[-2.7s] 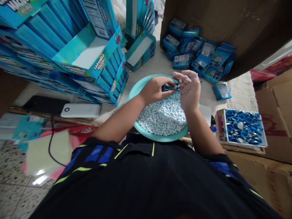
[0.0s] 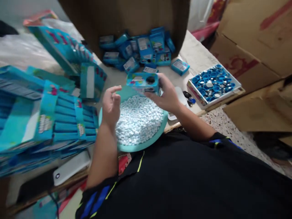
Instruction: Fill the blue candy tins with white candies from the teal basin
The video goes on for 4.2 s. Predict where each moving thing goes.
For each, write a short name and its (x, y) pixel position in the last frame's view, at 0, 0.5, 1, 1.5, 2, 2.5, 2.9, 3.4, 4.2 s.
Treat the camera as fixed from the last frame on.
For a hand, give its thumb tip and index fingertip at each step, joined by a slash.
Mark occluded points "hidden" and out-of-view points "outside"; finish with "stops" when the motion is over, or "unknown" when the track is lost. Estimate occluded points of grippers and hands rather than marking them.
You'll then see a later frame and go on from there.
blue candy tin: (143, 83) (180, 89) (179, 90) (180, 91) (172, 88) (146, 104) (141, 104) (136, 96) (139, 98)
left hand: (120, 94)/(121, 87) (142, 111)/(137, 103) (142, 112)/(138, 109) (141, 109)/(139, 108) (143, 109)/(140, 110) (127, 93)/(141, 94) (132, 97)/(137, 92) (114, 87)/(129, 90) (111, 90)/(126, 91)
right hand: (144, 92)/(147, 80) (177, 97)/(179, 89) (186, 100)/(186, 93) (187, 100)/(188, 93) (177, 91)/(177, 83) (143, 99)/(145, 87) (140, 102)/(141, 89) (141, 104)/(143, 85) (144, 110)/(145, 92)

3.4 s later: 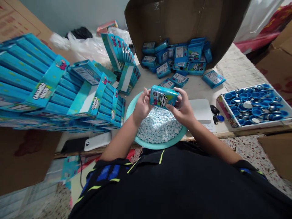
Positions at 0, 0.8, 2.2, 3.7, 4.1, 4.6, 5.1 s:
blue candy tin: (164, 97) (166, 100) (163, 105) (159, 105) (166, 99) (164, 101) (211, 100)
left hand: (148, 86)/(158, 91) (143, 88)/(155, 91) (149, 90)/(162, 95) (142, 85)/(155, 90) (162, 97)/(165, 96) (164, 106)/(161, 94) (169, 110)/(166, 107)
right hand: (166, 106)/(173, 89) (167, 112)/(174, 96) (169, 108)/(165, 101) (169, 109)/(161, 98) (176, 104)/(181, 88) (166, 108)/(172, 97) (212, 102)/(223, 103)

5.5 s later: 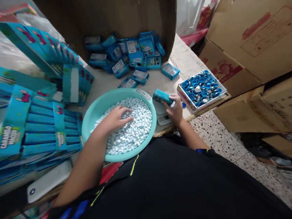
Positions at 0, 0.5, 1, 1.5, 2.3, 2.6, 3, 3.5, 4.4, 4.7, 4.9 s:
blue candy tin: (163, 98) (182, 102) (171, 97) stops
left hand: (135, 117)/(132, 112) (135, 118)/(132, 113) (134, 117)/(129, 116) (134, 117)/(129, 118) (131, 111)/(129, 109) (135, 112)/(133, 110) (171, 94)/(170, 92) (145, 98)/(145, 97) (155, 94)/(153, 95) (176, 93)/(174, 96) (179, 95)/(178, 98)
right hand: (164, 103)/(171, 98) (175, 109)/(182, 100) (167, 104)/(170, 96) (187, 99)/(178, 92) (195, 98)/(184, 93) (198, 99)/(187, 94) (204, 105)/(194, 101) (202, 103)/(193, 99) (199, 99)/(193, 100) stops

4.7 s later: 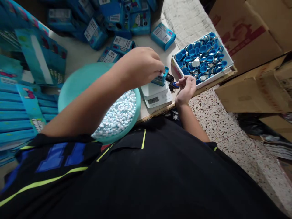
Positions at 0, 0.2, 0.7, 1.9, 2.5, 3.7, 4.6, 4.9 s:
left hand: (160, 69)/(160, 73) (164, 71)/(165, 75) (162, 70)/(165, 72) (120, 96)/(116, 94) (115, 99)/(116, 100) (116, 96)/(117, 95) stops
right hand: (191, 76)/(184, 78) (190, 76)/(183, 78) (189, 75)/(181, 77) (169, 93)/(167, 91) (167, 68)/(167, 67) (121, 109)/(123, 113) (143, 80)/(139, 79) (163, 70)/(158, 68)

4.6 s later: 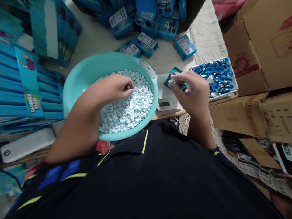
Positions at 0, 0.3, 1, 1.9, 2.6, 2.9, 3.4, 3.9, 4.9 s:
left hand: (133, 92)/(132, 92) (133, 91)/(131, 92) (138, 90)/(135, 91) (139, 106)/(137, 103) (136, 103)/(140, 100) (137, 106)/(141, 102) (137, 104)/(141, 97) unknown
right hand: (171, 84)/(167, 81) (188, 79)/(183, 76) (143, 99)/(138, 91) (134, 105)/(136, 107) (136, 104)/(135, 106) (137, 106)/(135, 107) (135, 104)/(133, 104) (134, 103)/(133, 103) (187, 79)/(181, 76)

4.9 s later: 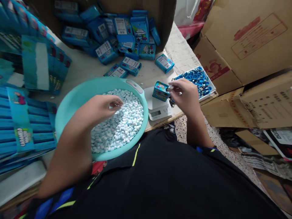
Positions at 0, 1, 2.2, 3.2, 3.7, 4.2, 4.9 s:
blue candy tin: (162, 91) (162, 91) (162, 91) (162, 91) (161, 96) (138, 76) outside
left hand: (121, 108)/(122, 107) (126, 110)/(119, 113) (123, 118)/(125, 120) unknown
right hand: (169, 90)/(164, 88) (168, 90)/(166, 90) (124, 118)/(119, 119) (127, 116)/(121, 118) (153, 100)/(153, 90) (125, 84)/(116, 51) outside

